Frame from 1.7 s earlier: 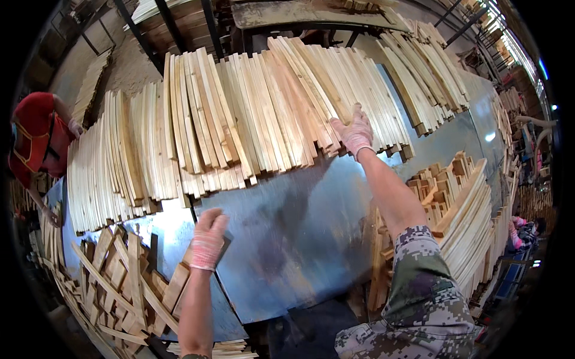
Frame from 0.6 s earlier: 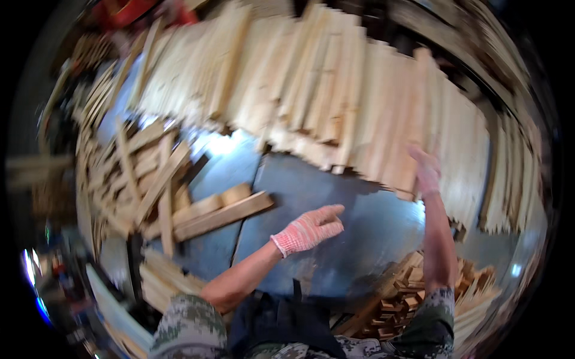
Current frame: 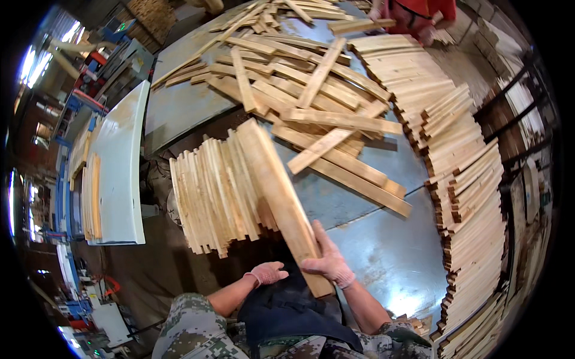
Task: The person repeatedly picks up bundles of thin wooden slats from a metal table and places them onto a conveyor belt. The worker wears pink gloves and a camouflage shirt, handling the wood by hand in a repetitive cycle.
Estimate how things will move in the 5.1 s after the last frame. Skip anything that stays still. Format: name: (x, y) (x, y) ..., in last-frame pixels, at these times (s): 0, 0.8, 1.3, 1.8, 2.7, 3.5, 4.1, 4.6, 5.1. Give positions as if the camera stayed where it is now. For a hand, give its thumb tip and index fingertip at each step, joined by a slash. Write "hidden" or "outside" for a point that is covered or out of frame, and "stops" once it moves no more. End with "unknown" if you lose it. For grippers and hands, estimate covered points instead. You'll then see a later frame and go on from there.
small bundle of wooden slats: (283, 205) (258, 182) hidden hidden hidden hidden hidden hidden hidden
wide bundle of wooden slats: (476, 180) (476, 180) (476, 180) (474, 182) (429, 226) (326, 191) (228, 188) (241, 181) (241, 182)
left hand: (288, 275)/(282, 266) (241, 277)/(239, 270) (342, 246)/(339, 241) (451, 177)/(447, 154) (411, 235)/(398, 226) (298, 244)/(289, 230) (217, 219)/(214, 213) (238, 211)/(227, 212) (239, 199)/(220, 196)
right hand: (303, 263)/(317, 225) (240, 220)/(251, 196) (387, 239)/(393, 234) (445, 220)/(457, 219) (422, 253)/(425, 253) (329, 241)/(338, 232) (232, 206)/(244, 201) (254, 190)/(270, 186) (262, 180)/(273, 169)

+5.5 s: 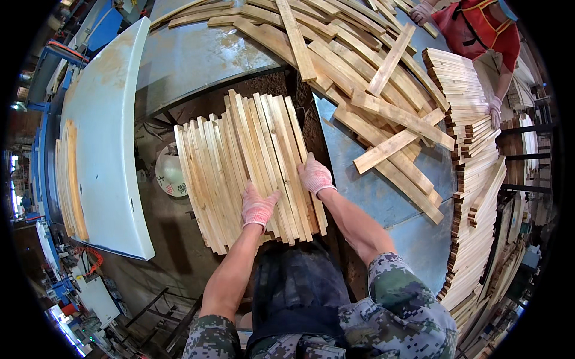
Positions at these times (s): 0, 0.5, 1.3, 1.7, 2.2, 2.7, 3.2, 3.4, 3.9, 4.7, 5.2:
bundle of pale wooden slats: (481, 135) (481, 135) (481, 135) (481, 135) (481, 135) (481, 135) (482, 131) (476, 128) (472, 142) (308, 224) (120, 315)
narrow bundle of wooden slats: (487, 190) (487, 190) (487, 190) (487, 190) (487, 190) (487, 190) (489, 190) (486, 189) (481, 204) (374, 225) (242, 184)
left hand: (278, 194)/(248, 183) (276, 185)/(247, 174) (205, 200)/(192, 197) (199, 204)/(190, 195) (281, 246)/(283, 237) (430, 196)/(431, 167) (473, 150)/(479, 120) (474, 142)/(479, 114) (475, 151)/(474, 126) (292, 274)/(304, 251) (140, 345)/(141, 321)
right hand: (300, 165)/(312, 158) (285, 172)/(301, 156) (210, 202)/(226, 177) (215, 213)/(228, 194) (322, 265)/(331, 255) (427, 239)/(432, 237) (476, 197)/(488, 201) (479, 192)/(490, 196) (473, 212)/(483, 211) (376, 275)/(391, 234) (239, 217)/(252, 182)

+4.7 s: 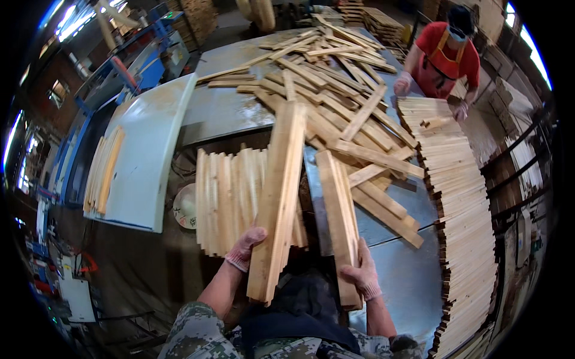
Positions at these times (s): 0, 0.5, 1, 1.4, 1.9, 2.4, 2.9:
bundle of pale wooden slats: (279, 199) (108, 252) (94, 225) (119, 168) (136, 167) (115, 169) (93, 172)
narrow bundle of wooden slats: (340, 224) (244, 192) (243, 197) (207, 191) hidden hidden hidden
broad batch of wooden slats: (103, 172) (103, 172) (103, 172) (103, 172) (103, 172) (97, 172) (79, 176)
left hand: (262, 233)/(277, 230) (109, 285)/(123, 273) (97, 254)/(107, 245) (121, 185)/(115, 169) (111, 178)/(102, 169) (95, 174)/(93, 173) (81, 182)/(79, 180)
right hand: (342, 268)/(360, 240) (237, 220)/(252, 194) (237, 216)/(261, 201) (198, 179)/(209, 161) (130, 176)/(145, 167) (113, 176)/(122, 168) (91, 176)/(99, 170)

